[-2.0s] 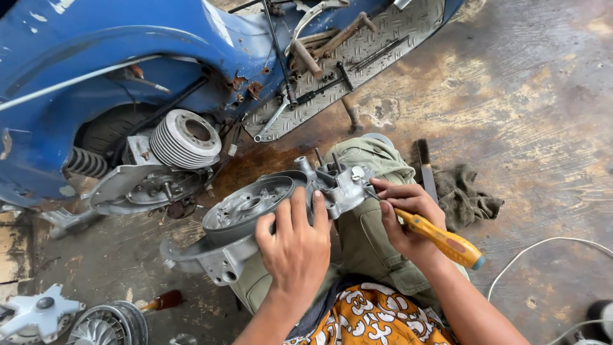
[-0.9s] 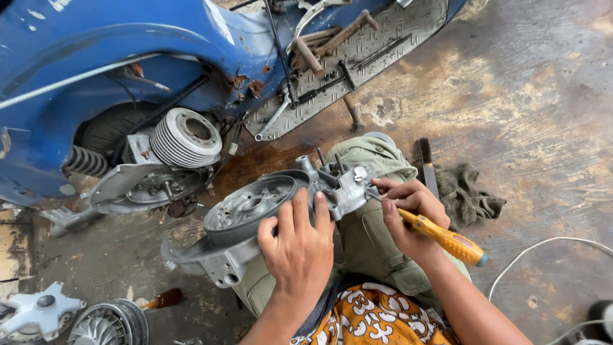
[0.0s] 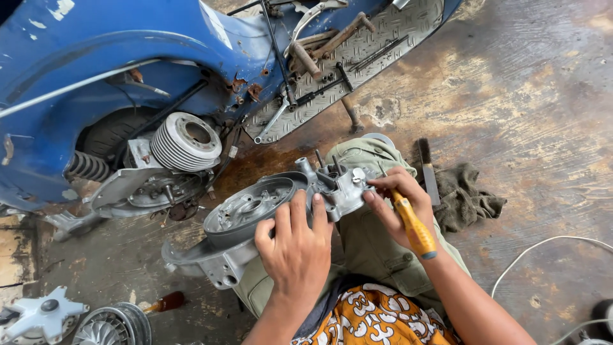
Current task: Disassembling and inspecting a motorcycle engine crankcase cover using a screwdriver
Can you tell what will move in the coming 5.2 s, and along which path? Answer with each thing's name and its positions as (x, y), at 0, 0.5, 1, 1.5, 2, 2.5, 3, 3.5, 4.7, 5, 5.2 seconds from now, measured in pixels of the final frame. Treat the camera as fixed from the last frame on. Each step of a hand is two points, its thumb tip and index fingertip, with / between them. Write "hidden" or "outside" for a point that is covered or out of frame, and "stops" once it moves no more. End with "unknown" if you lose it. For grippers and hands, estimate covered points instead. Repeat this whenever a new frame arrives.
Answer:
silver aluminium crankcase cover: (268, 217) (268, 217) (274, 216) (293, 213) (314, 188) (303, 192) (302, 193) (299, 195) (266, 206) stops
orange-handled screwdriver: (406, 215) (442, 212) (457, 208) (450, 192) (488, 162) (451, 168) (450, 173) (451, 174) (367, 171) (369, 172) (368, 176)
left hand: (326, 218)/(316, 194) (323, 217)/(314, 196) (328, 221)/(317, 198) (321, 229)/(324, 214) (305, 219)/(302, 214) (311, 222)/(290, 198) (351, 230)/(309, 183) (362, 234)/(315, 192) (348, 215)/(309, 200) stops
right hand: (367, 198)/(370, 189) (412, 185)/(400, 173) (418, 195)/(417, 188) (407, 171)/(405, 164) (451, 145)/(438, 145) (426, 157)/(410, 160) (429, 161)/(415, 160) (427, 161)/(415, 160) (328, 206)/(329, 202) (328, 209)/(328, 201) (326, 212)/(327, 206)

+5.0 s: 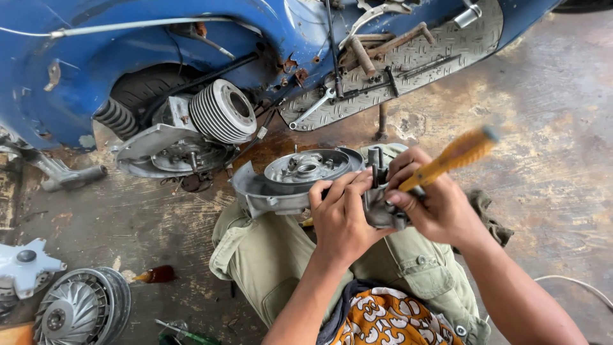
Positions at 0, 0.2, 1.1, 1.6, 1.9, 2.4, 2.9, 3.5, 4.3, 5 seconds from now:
silver aluminium crankcase cover: (321, 182) (322, 183) (330, 188) (349, 187) (380, 201) (479, 152) (568, 124) (491, 128) (546, 139) (587, 131)
orange-handled screwdriver: (439, 167) (438, 171) (497, 152) (446, 172) (465, 161) (555, 113) outside (593, 117) (608, 172) outside
left hand: (409, 204)/(372, 183) (411, 207)/(373, 184) (409, 208)/(369, 185) (410, 226)/(368, 189) (414, 239)/(366, 172) (479, 121)/(436, 81) outside/(554, 56) (397, 141)/(363, 133) (462, 124)/(430, 133) (504, 118)/(458, 116)
right hand: (387, 196)/(386, 190) (386, 199)/(385, 194) (453, 161)/(447, 165) (414, 151)/(409, 149) (427, 149)/(427, 155) (528, 121)/(499, 137) outside/(553, 89) (560, 145)/(522, 128) (582, 151)/(599, 162) (598, 168)/(610, 173)

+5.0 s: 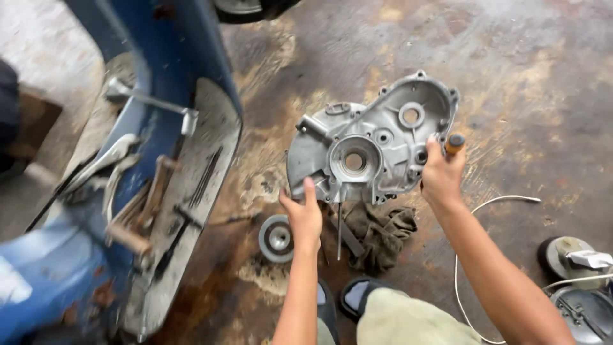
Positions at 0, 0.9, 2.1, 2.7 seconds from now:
silver aluminium crankcase cover: (372, 146) (388, 141) (386, 149) (386, 149)
orange-handled screwdriver: (452, 146) (432, 180) (422, 224) (404, 213)
left hand: (308, 178)/(284, 188) (339, 153)/(341, 163) (347, 193)/(346, 193) (357, 215)/(357, 212)
right hand: (424, 140)/(436, 137) (422, 168)/(430, 174) (415, 218)/(423, 220) (410, 222)/(418, 213)

